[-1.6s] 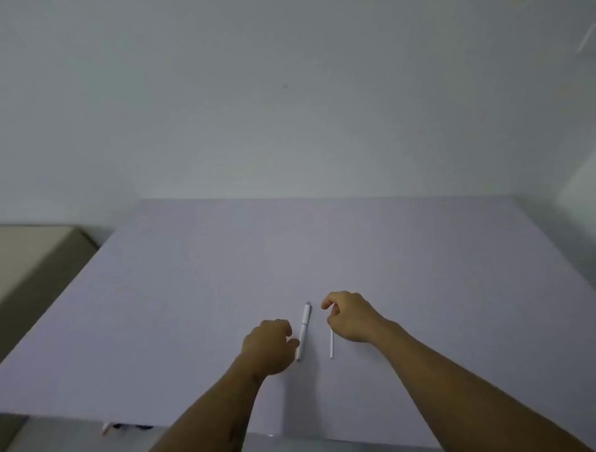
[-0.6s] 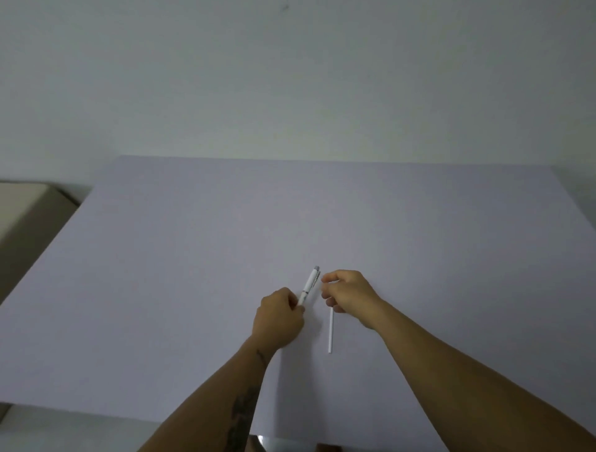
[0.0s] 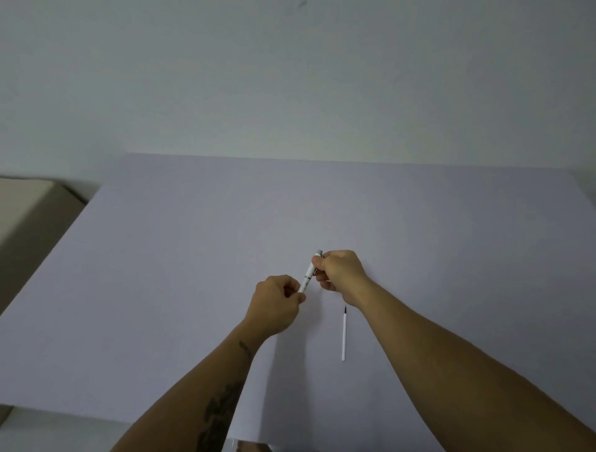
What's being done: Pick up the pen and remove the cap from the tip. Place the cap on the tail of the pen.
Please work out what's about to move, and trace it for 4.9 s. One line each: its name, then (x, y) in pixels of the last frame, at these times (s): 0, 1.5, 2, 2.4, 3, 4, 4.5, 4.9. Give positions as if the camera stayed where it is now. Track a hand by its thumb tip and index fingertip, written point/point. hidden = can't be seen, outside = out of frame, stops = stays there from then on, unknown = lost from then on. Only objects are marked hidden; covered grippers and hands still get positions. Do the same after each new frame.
white pen barrel: (301, 292) (285, 296) (309, 305) (324, 312) (325, 312) (287, 305) (272, 310) (278, 305)
white pen cap: (315, 264) (324, 284) (324, 284) (324, 284) (324, 284) hidden hidden hidden
silver pen tip section: hidden (295, 277) (321, 287) (338, 296) (339, 296) (301, 289) (292, 287) (297, 287)
left hand: (300, 294)/(300, 295) (284, 300)/(282, 302) (312, 309)/(307, 309) (327, 314)/(326, 318) (322, 313)/(324, 318) (287, 307)/(285, 309) (277, 306)/(274, 307) (277, 305)/(277, 311)
right hand: (317, 261)/(314, 269) (329, 277)/(328, 283) (327, 279)/(327, 284) (342, 287)/(339, 291) (340, 288)/(335, 290) (300, 283)/(297, 289) (289, 282)/(286, 287) (296, 291)/(290, 286)

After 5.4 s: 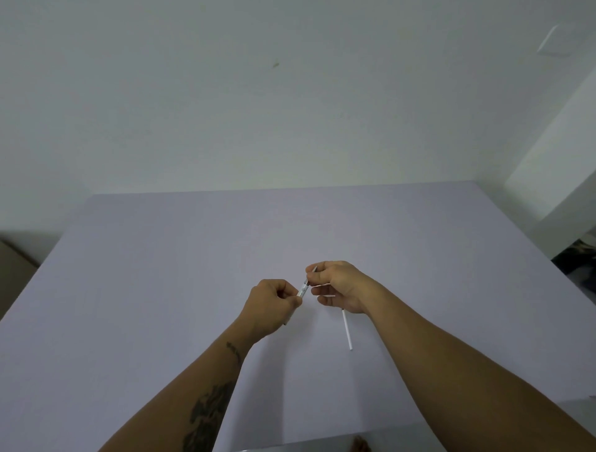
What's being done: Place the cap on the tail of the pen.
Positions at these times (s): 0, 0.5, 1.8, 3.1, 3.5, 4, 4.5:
silver pen tip section: (310, 279) (314, 280) (309, 274) (310, 277) (309, 276) (312, 271) (326, 253)
right hand: (308, 279)/(304, 277) (312, 282)/(308, 282) (309, 278)/(304, 274) (308, 277)/(304, 277) (308, 278)/(302, 279) (314, 275)/(303, 271) (325, 251)/(323, 254)

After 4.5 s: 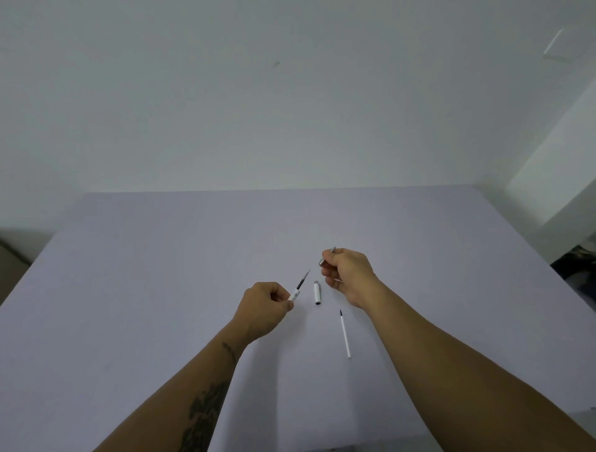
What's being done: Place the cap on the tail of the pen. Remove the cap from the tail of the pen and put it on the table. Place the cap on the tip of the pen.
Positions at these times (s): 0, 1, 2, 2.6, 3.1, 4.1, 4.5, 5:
white pen barrel: (291, 299) (293, 306) (310, 309) (315, 318) (315, 318) (304, 320) (306, 320) (302, 315)
silver pen tip section: (326, 258) (327, 291) stops
white refill with black tip: (345, 334) (345, 334) (345, 334) (345, 334) (345, 333) (324, 289) (317, 297) (307, 293)
clear refill with black ink: (301, 282) (303, 288) (356, 288) (358, 323) hidden hidden hidden (365, 323)
left hand: (289, 302)/(289, 305) (293, 306)/(294, 310) (309, 312)/(309, 314) (314, 322)/(313, 324) (315, 325)/(312, 324) (305, 325)/(302, 324) (308, 318)/(305, 318) (307, 313)/(302, 314)
right hand: (325, 256)/(322, 259) (328, 291)/(330, 285) (356, 285)/(351, 291) (361, 321)/(360, 319) (347, 326)/(351, 327) (331, 291)/(326, 295) (319, 294)/(317, 297) (338, 295)/(334, 291)

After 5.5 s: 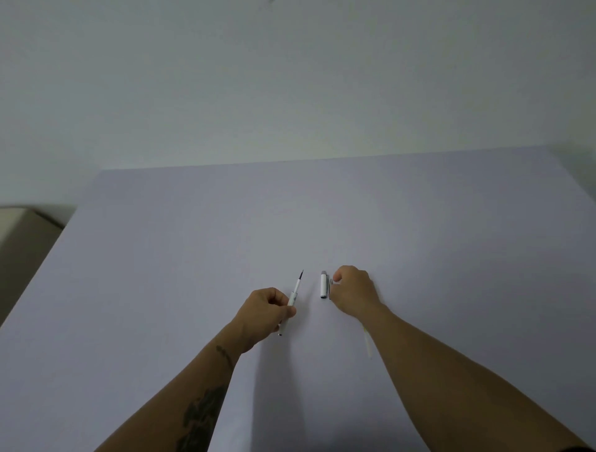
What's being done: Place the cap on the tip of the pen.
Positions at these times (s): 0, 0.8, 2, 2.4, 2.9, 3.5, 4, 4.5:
white pen barrel: (289, 309) (283, 317) (260, 317) (267, 314) (266, 322) (271, 332) (267, 335) (263, 330)
silver pen tip section: (332, 287) (317, 271) (286, 297) (286, 296) (282, 289) (290, 296) (286, 297) (282, 294)
left hand: (293, 310)/(287, 311) (286, 318)/(283, 319) (256, 315)/(266, 317) (264, 312)/(273, 312) (264, 319)/(275, 318) (275, 324)/(276, 328) (271, 328)/(271, 331) (269, 324)/(268, 327)
right hand: (337, 286)/(336, 286) (323, 272)/(318, 271) (296, 295)/(282, 298) (291, 299)/(283, 297) (284, 296)/(277, 294) (285, 296)/(284, 296) (283, 293)/(282, 298) (282, 287)/(278, 289)

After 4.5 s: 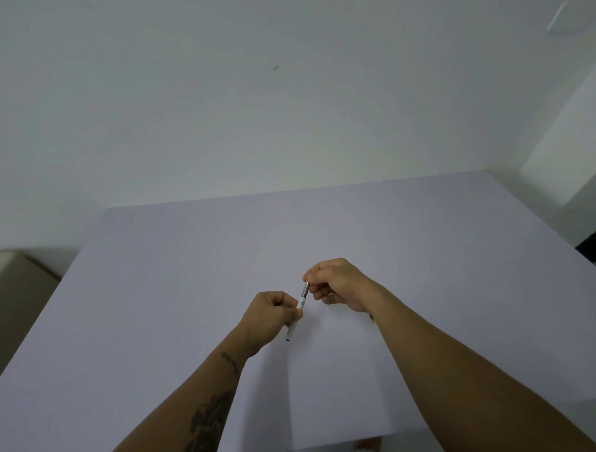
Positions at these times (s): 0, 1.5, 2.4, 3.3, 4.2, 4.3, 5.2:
left hand: (299, 313)/(299, 314) (305, 308)/(306, 309) stops
right hand: (307, 279)/(303, 283) (311, 280)/(315, 285) (309, 282)/(309, 287) (309, 285)/(310, 291) (310, 285)/(316, 293) (312, 284)/(309, 291) (311, 283)/(313, 286)

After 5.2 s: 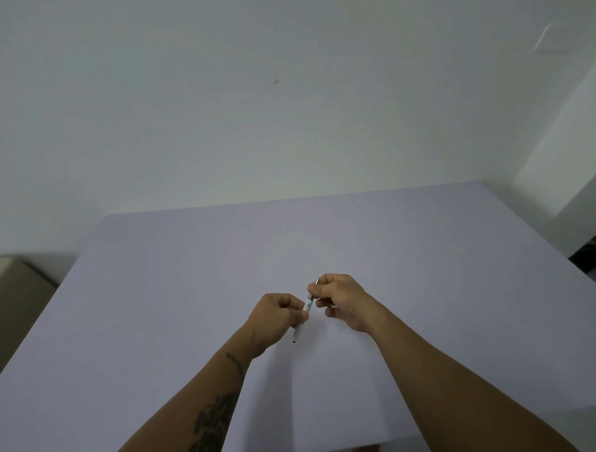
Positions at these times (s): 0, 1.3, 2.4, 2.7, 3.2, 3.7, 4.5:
right hand: (307, 289)/(310, 292) (306, 291)/(304, 294) (310, 290)/(317, 298) (312, 289)/(319, 297) (315, 287)/(328, 298) (315, 288)/(322, 297) (306, 285)/(304, 289)

